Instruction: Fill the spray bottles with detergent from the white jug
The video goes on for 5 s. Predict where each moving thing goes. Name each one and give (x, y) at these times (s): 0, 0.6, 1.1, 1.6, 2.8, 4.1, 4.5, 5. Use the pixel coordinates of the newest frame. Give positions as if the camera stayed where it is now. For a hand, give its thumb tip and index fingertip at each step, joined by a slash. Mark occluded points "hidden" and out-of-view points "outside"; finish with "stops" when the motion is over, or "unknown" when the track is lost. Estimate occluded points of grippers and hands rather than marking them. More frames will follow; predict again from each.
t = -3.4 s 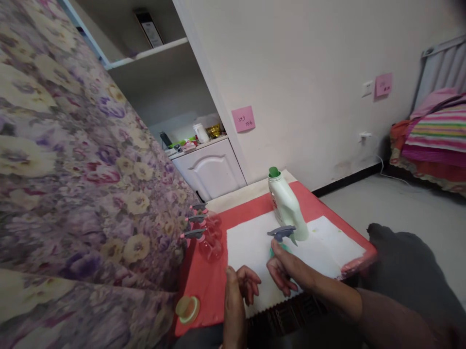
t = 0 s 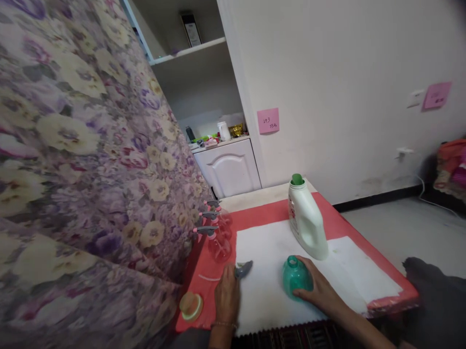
green translucent spray bottle: (296, 278) (286, 273) (286, 274) (287, 272) (270, 268) (266, 270) stops
white detergent jug: (307, 218) (307, 218) (307, 218) (305, 216) (331, 250) hidden (340, 257) (337, 255)
right hand: (295, 290)/(293, 258) (287, 287)/(287, 255) (313, 260)/(314, 244) (311, 224)/(312, 227) (321, 238)/(332, 243) unknown

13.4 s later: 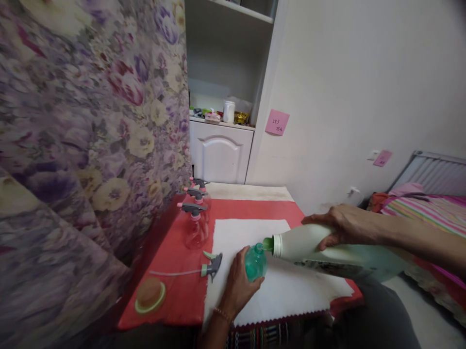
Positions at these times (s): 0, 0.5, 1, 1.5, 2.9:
white detergent jug: (337, 251) (337, 251) (338, 251) (338, 251) (336, 267)
right hand: (319, 246)/(304, 224) (320, 246)/(304, 224) (320, 247)/(304, 224) (319, 247)/(303, 224) (327, 250)/(313, 230)

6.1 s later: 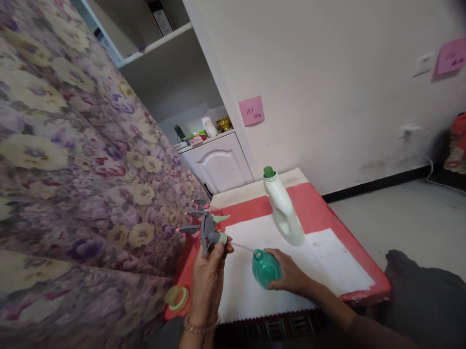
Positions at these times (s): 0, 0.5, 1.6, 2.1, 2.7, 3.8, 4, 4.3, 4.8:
grey and green spray head with tube: (210, 233) (250, 245) (253, 248) (251, 243) stops
left hand: (222, 242)/(221, 237) (259, 254)/(254, 249) (260, 263)/(258, 253) (255, 252)/(256, 247) (257, 252)/(255, 253) stops
right hand: (268, 292)/(264, 252) (270, 292)/(263, 252) (260, 263)/(255, 255) (257, 261)/(254, 257) (258, 259)/(259, 254) (256, 260)/(256, 254) stops

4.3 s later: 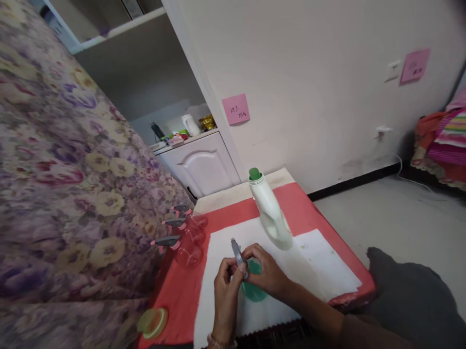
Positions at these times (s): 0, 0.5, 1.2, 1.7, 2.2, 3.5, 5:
green translucent spray bottle: (253, 281) (254, 283) (254, 283) (254, 283) (254, 283) (277, 278) (283, 269)
grey and green spray head with tube: (238, 254) (239, 254) (239, 253) (240, 254) (240, 254) (264, 251) (274, 245)
left hand: (243, 263)/(242, 265) (243, 264)/(242, 266) (243, 265)/(243, 265) (243, 266)/(243, 266) (243, 266)/(243, 266) (260, 278)/(264, 270) (207, 296)/(210, 290)
right hand: (243, 274)/(243, 262) (244, 274)/(241, 265) (245, 275)/(243, 262) (244, 274)/(245, 264) (244, 273)/(244, 267) (282, 294)/(274, 259) (280, 278)/(287, 249)

